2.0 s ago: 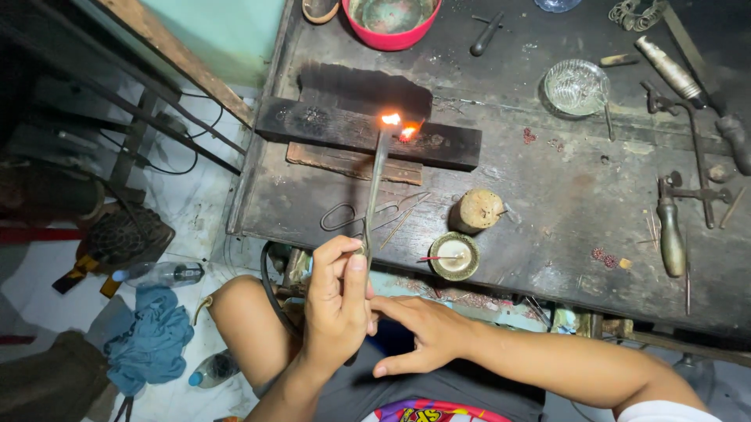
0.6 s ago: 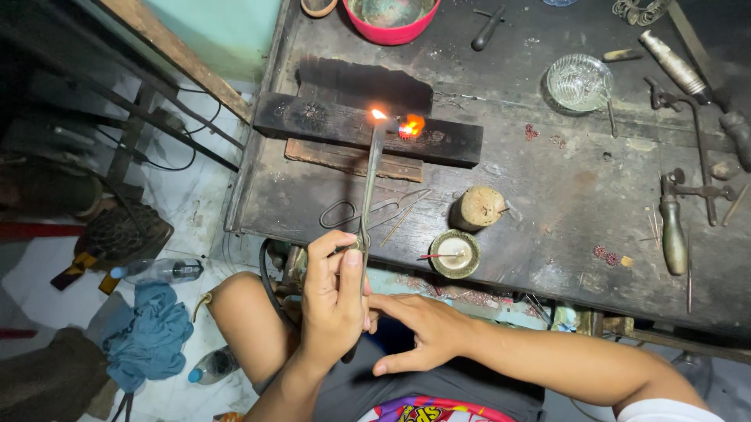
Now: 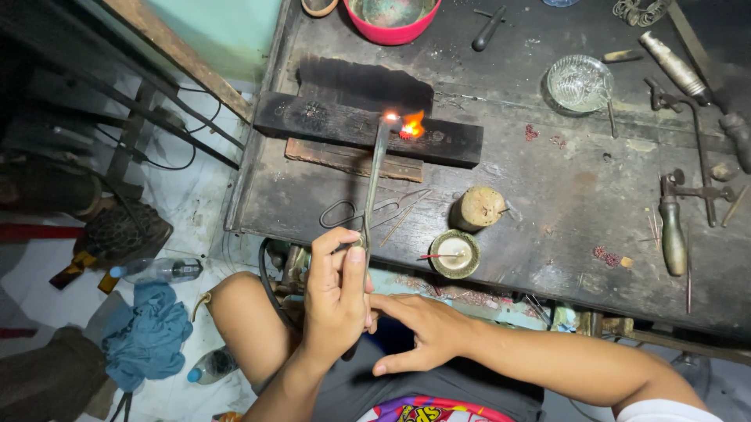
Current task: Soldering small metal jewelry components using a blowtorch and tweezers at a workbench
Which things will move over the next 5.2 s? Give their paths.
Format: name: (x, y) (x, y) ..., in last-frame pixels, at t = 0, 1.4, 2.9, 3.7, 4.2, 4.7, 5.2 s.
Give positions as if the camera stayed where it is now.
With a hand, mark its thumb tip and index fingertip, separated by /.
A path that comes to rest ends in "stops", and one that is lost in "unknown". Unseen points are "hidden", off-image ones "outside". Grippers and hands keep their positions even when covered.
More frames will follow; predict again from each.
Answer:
metal blowtorch with hose: (367, 213) (371, 210) (369, 215) (378, 214) (95, 211) (214, 99) (245, 117)
left hand: (355, 255)/(358, 239) (360, 252)/(362, 235) (359, 253)/(360, 235) (368, 242)/(373, 227) (127, 252)/(107, 240) (194, 125)/(205, 126) (237, 146)/(239, 146)
right hand: (377, 371)/(356, 309) (377, 372)/(360, 312) (378, 375)/(359, 314) (377, 393)/(373, 349) (372, 389)/(355, 344) (368, 385)/(353, 345) (387, 358)/(381, 326)

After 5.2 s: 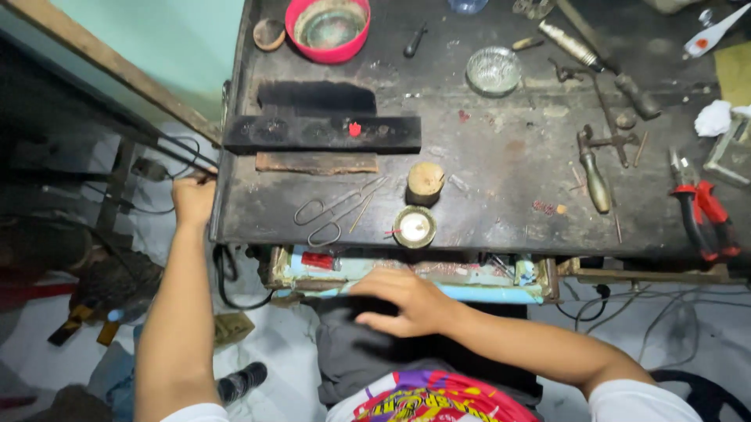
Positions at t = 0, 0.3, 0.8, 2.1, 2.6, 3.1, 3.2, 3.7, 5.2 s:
small flower-shaped metal jewelry piece: (354, 129) (354, 129) (354, 129) (354, 129) (354, 129) (354, 129) (354, 129) (354, 128) (422, 171)
metal tweezers: hidden hidden hidden (321, 125) (318, 138) (322, 138) (322, 138) (329, 140) (382, 179)
light blue workbench drawer: (413, 270) (408, 274) (412, 319) stops
left hand: (216, 174)/(217, 173) (198, 206)/(196, 201) (348, 287)/(348, 286) (330, 127)/(331, 128) (321, 138)/(320, 132) (326, 137)/(323, 137) (327, 139)/(325, 135) (320, 146)/(326, 138) (374, 184)/(378, 182)
right hand: (363, 319)/(354, 294) (437, 304)/(434, 284) (445, 394)/(438, 382) (451, 248)/(454, 257) (453, 249)/(455, 257) (448, 245)/(452, 254) (447, 246)/(450, 255) (445, 246)/(449, 255) (444, 241)/(446, 250)

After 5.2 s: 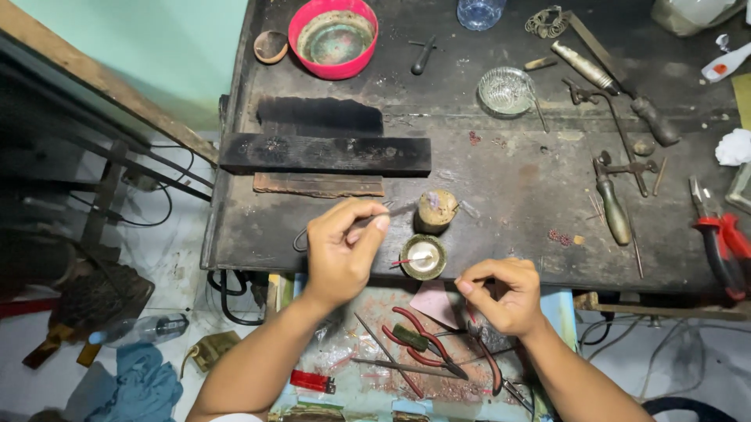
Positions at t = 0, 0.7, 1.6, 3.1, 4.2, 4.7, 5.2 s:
small flower-shaped metal jewelry piece: (433, 202) (416, 252) (428, 273) (427, 210) (391, 175) (387, 182) (388, 183)
metal tweezers: (393, 213) (398, 239) (408, 257) (401, 215) (378, 202) stops
left hand: (385, 219)/(388, 217) (397, 239)/(405, 242) (406, 247)/(412, 252) (389, 214)/(392, 214) (370, 213)/(374, 210) stops
right hand: (458, 280)/(460, 290) (465, 287)/(465, 295) (465, 286)/(466, 294) (447, 305)/(460, 318) (450, 296)/(460, 308) (445, 298)/(456, 308) (444, 297)/(455, 308)

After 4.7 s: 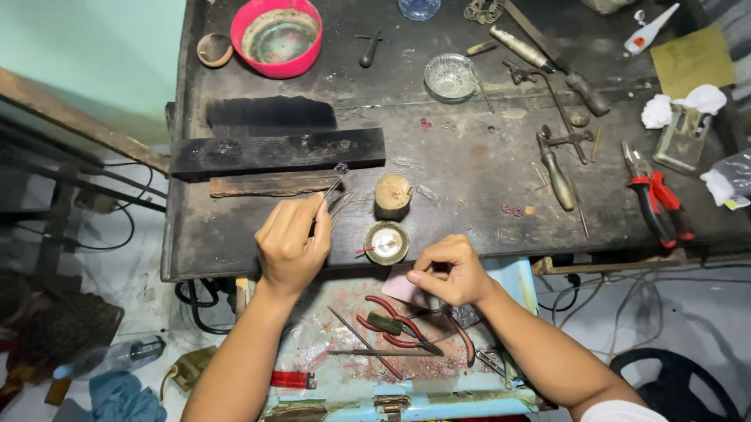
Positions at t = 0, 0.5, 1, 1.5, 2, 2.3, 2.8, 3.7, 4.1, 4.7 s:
small flower-shaped metal jewelry piece: (341, 169) (344, 169) (330, 163) (326, 158) (323, 158) (295, 144) (275, 147) (271, 145) (284, 143) (314, 124)
metal tweezers: (327, 193) (329, 192) (319, 187) (316, 183) (314, 179) (285, 170) (270, 176) (268, 171) (276, 173) (300, 144)
red plastic bowl: (277, 38) (277, 38) (277, 38) (277, 38) (277, 38) (277, 38) (277, 38) (293, 34) (323, 37) (345, 53)
left hand: (320, 200)/(324, 199) (321, 201)/(325, 199) (312, 194)/(316, 194) (309, 192)/(312, 190) (305, 190)/(308, 188) (280, 180)/(282, 177) (264, 187)/(266, 183) (264, 186)/(264, 180) (270, 186)/(272, 182) (294, 151)/(297, 148)
right hand: (407, 274)/(419, 283) (405, 273)/(418, 282) (409, 269)/(421, 279) (410, 265)/(423, 278) (413, 263)/(424, 275) (418, 262)/(428, 275) (335, 46)/(340, 48) (339, 44)/(345, 52) (368, 53)/(368, 39) (397, 65)/(396, 47)

